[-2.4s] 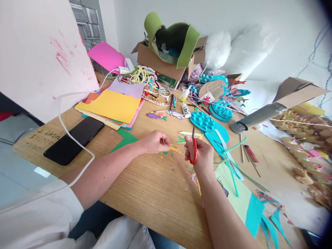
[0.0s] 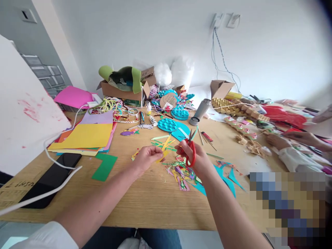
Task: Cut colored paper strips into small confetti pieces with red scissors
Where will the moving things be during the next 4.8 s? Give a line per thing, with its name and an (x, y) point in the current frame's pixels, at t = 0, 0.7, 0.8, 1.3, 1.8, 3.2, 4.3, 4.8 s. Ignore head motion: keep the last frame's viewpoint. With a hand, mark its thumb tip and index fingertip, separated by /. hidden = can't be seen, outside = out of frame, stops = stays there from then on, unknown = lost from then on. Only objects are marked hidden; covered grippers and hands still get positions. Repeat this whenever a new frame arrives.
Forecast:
red-handled scissors: (189, 147) (190, 187) (190, 187) (189, 187) (190, 186) (153, 148) (144, 159) (144, 159)
wide yellow paper strip: (163, 151) (174, 172) (173, 172) (174, 175) (174, 175) (136, 146) (130, 143) (131, 144)
left hand: (166, 156)/(164, 156) (178, 170)/(173, 171) (177, 169)/(172, 170) (178, 173)/(174, 174) (179, 173)/(174, 174) (143, 148)/(142, 149) (135, 144)/(134, 145) (137, 146)/(135, 147)
right hand: (181, 143)/(179, 150) (176, 180)/(186, 196) (176, 182)/(187, 197) (175, 183)/(184, 194) (175, 182)/(187, 193) (142, 149)/(146, 150) (134, 155)/(140, 166) (133, 156)/(141, 165)

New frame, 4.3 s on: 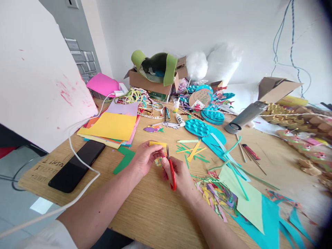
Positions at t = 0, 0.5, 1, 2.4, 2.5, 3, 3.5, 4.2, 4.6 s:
left hand: (164, 146)/(161, 147) (165, 149)/(162, 149) (166, 150)/(163, 150) (167, 151)/(164, 151) (167, 151)/(164, 151) (167, 151)/(165, 153) (168, 152)/(166, 153) (168, 152)/(167, 154) (167, 151)/(163, 154)

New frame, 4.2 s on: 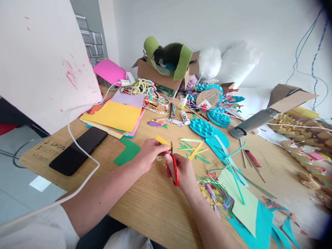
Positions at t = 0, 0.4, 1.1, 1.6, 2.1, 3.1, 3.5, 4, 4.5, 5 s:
wide yellow paper strip: (163, 141) (164, 140) (164, 139) (165, 139) (168, 138) (169, 139) (169, 139) (171, 139) (173, 140) (174, 141)

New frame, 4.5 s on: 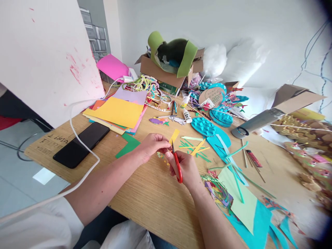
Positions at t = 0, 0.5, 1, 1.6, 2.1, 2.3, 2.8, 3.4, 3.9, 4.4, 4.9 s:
wide yellow paper strip: (174, 136) (175, 138) (176, 139) (176, 138) (178, 143) (179, 142) (180, 147) (181, 149) (179, 151) (178, 153) (175, 151)

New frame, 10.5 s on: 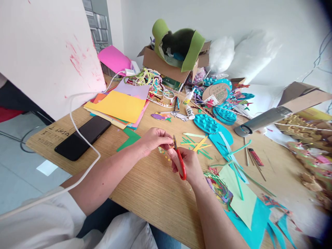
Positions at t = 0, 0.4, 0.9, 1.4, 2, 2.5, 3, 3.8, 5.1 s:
red-handled scissors: (179, 158) (179, 158) (179, 158) (179, 158) (180, 157) (188, 152) (181, 159) (173, 171) (194, 149)
left hand: (174, 142)/(173, 143) (174, 142)/(172, 142) (174, 141)/(172, 142) (173, 142)/(172, 143) (173, 140)/(172, 141) (160, 145)/(161, 148) (173, 147)/(184, 139) (168, 162)/(172, 159) (177, 147)/(174, 143)
right hand: (165, 150)/(173, 163) (165, 151)/(174, 163) (165, 151)/(173, 163) (165, 152)/(174, 163) (165, 150)/(176, 162) (177, 142)/(181, 157) (175, 151)/(174, 168) (160, 175)/(169, 178) (178, 144)/(181, 145)

